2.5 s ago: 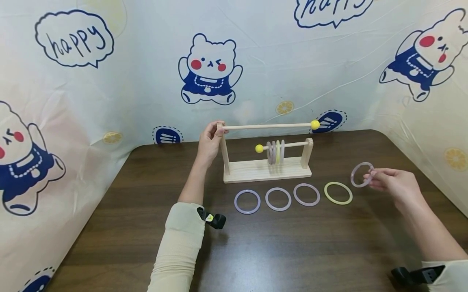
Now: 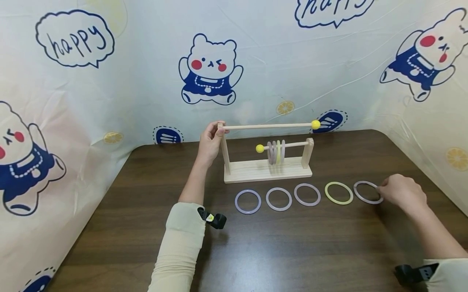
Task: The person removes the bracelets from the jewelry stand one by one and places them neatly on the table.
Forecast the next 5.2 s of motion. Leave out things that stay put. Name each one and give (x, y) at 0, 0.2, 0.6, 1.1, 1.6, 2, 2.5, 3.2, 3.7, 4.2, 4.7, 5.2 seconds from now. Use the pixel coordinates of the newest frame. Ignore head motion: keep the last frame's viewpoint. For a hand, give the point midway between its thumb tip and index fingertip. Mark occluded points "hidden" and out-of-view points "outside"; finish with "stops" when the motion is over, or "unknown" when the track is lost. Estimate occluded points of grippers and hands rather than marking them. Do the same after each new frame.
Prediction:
translucent gray-purple bracelet: (269, 152) (269, 152) (269, 152) (269, 152) (269, 152) (269, 152) (268, 153) (267, 153) (265, 152) (263, 150) (258, 151) (252, 157)

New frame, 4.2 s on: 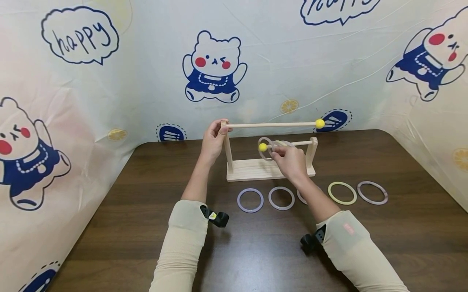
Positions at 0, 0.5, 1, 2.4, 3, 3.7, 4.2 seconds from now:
translucent gray-purple bracelet: (266, 149) (261, 150) (255, 156) (253, 193) (252, 208) (251, 227) (252, 230)
right hand: (266, 151) (262, 152) (259, 158) (257, 191) (256, 204) (255, 221) (256, 224)

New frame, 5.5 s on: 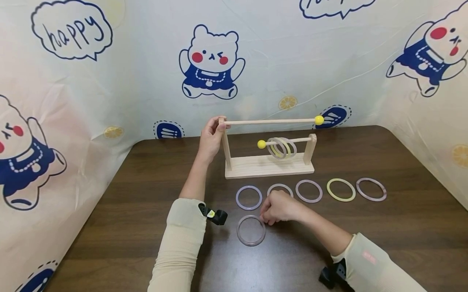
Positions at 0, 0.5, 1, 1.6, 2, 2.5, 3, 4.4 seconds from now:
pale pink bracelet: (278, 148) (278, 148) (278, 148) (278, 148) (278, 148) (277, 148) (273, 149) (267, 146)
right hand: (255, 219) (258, 207) (265, 187) (272, 169) (275, 156) (279, 149) (275, 151) (268, 149)

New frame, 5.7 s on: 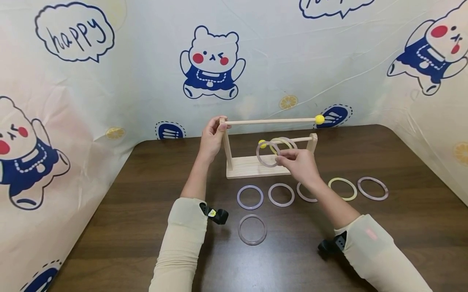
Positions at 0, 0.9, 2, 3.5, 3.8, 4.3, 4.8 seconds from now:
pale pink bracelet: (268, 154) (271, 161) (274, 169) (275, 184) (277, 191) (280, 202) (283, 206)
right hand: (270, 156) (275, 163) (279, 170) (279, 181) (281, 187) (282, 194) (285, 199)

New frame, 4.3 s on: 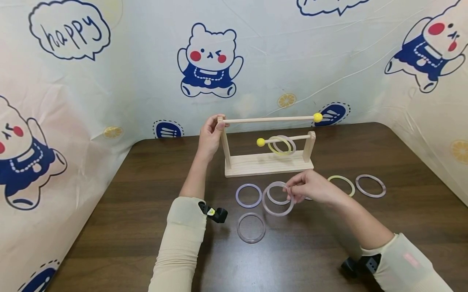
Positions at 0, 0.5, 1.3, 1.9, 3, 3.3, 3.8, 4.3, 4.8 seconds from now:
pale pink bracelet: (278, 200) (281, 205) (283, 208) (286, 216) (289, 225) stops
right hand: (280, 192) (283, 197) (287, 201) (290, 208) (291, 216) (290, 214) stops

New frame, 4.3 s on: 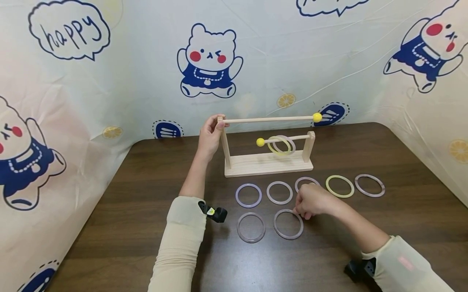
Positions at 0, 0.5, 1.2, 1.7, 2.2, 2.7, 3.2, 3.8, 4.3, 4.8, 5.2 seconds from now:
pale yellow bracelet: (279, 146) (279, 146) (279, 146) (279, 146) (279, 146) (279, 146) (277, 145) (275, 147) (273, 147) (270, 146) (265, 144)
right hand: (290, 213) (290, 211) (285, 175) (284, 162) (284, 156) (282, 151) (276, 148) (275, 148) (273, 148) (269, 148) (266, 146)

